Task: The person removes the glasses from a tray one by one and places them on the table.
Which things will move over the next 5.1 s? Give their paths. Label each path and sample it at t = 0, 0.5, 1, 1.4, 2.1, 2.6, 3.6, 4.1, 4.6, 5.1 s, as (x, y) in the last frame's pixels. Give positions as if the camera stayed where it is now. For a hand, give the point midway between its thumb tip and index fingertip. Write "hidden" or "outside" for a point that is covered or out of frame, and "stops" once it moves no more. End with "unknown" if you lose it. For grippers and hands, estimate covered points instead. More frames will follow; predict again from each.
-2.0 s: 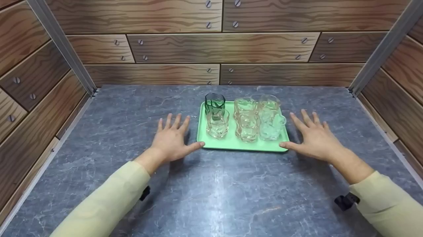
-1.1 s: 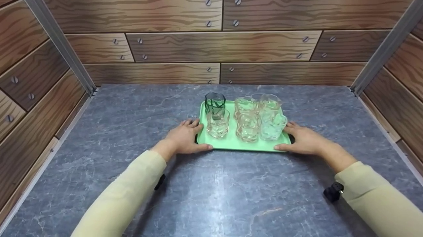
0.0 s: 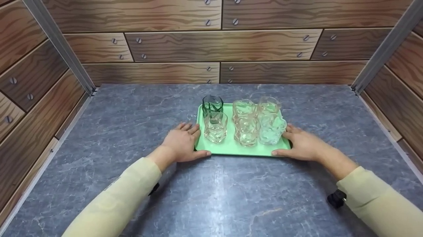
green plastic tray: (243, 131) (240, 139) (238, 145) (237, 149) stops
clear pink glass: (215, 127) (211, 137) (210, 144) (208, 148) (208, 149) (208, 149) (208, 149) (205, 149) (178, 125) (173, 108)
dark smoky glass: (213, 108) (208, 116) (205, 121) (205, 124) stops
clear pink glass: (247, 131) (244, 140) (242, 147) (242, 151) stops
clear pink glass: (244, 111) (241, 118) (239, 124) (238, 127) stops
clear amber glass: (269, 108) (267, 115) (265, 120) (265, 124) stops
clear pale blue glass: (272, 129) (270, 138) (270, 144) (270, 148) stops
left hand: (211, 143) (207, 153) (204, 160) (203, 164) (203, 164) (209, 149) (215, 145) (212, 145) (184, 120) (181, 105)
right hand: (281, 144) (279, 152) (278, 159) (279, 163) stops

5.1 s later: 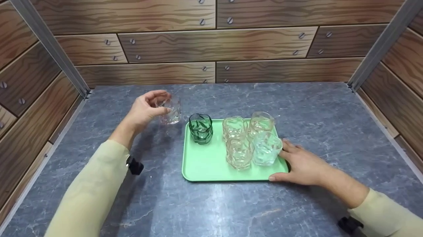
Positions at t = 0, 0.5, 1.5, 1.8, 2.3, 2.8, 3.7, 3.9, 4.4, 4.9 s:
left hand: (176, 106) (179, 107) (180, 110) (178, 109) (174, 101) (197, 117) (207, 125) stops

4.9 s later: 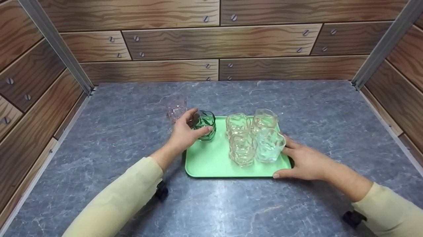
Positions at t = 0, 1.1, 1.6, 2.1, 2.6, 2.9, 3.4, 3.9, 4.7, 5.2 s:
dark smoky glass: (204, 126) (200, 125) (179, 115) (151, 102) (150, 102) (151, 104) (152, 107) stops
left hand: (211, 121) (206, 121) (185, 112) (156, 98) (155, 98) (156, 100) (158, 104) (157, 105) (150, 101) (161, 96)

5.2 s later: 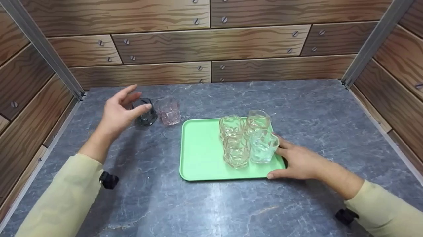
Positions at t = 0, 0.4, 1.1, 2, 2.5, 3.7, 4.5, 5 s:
clear pink glass: (237, 151) (237, 151) (237, 151) (237, 153) (237, 153) (232, 154) (185, 125) (167, 125)
left hand: (153, 100) (192, 114) (236, 147) (241, 150) (243, 151) (238, 150) (191, 124) (174, 124)

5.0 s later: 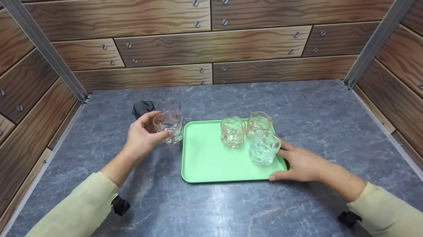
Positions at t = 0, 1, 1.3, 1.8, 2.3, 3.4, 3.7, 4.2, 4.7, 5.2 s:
clear pink glass: (169, 128) (168, 136) stops
left hand: (176, 126) (173, 134) (173, 134) (173, 134) (172, 133) (216, 121) (235, 124) (242, 127) stops

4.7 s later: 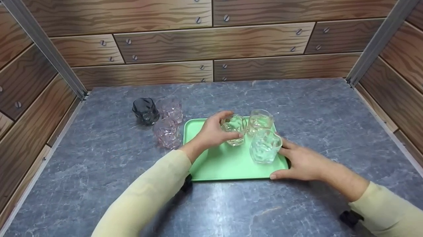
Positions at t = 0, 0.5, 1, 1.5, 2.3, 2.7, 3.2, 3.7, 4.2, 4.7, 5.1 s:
clear pink glass: (233, 130) (234, 130) (229, 126) (212, 109) (151, 104) (133, 109) (130, 123) (133, 130) (135, 134) stops
left hand: (244, 127) (244, 127) (240, 123) (222, 106) (165, 100) (145, 104) (141, 117) (145, 125) (145, 128) stops

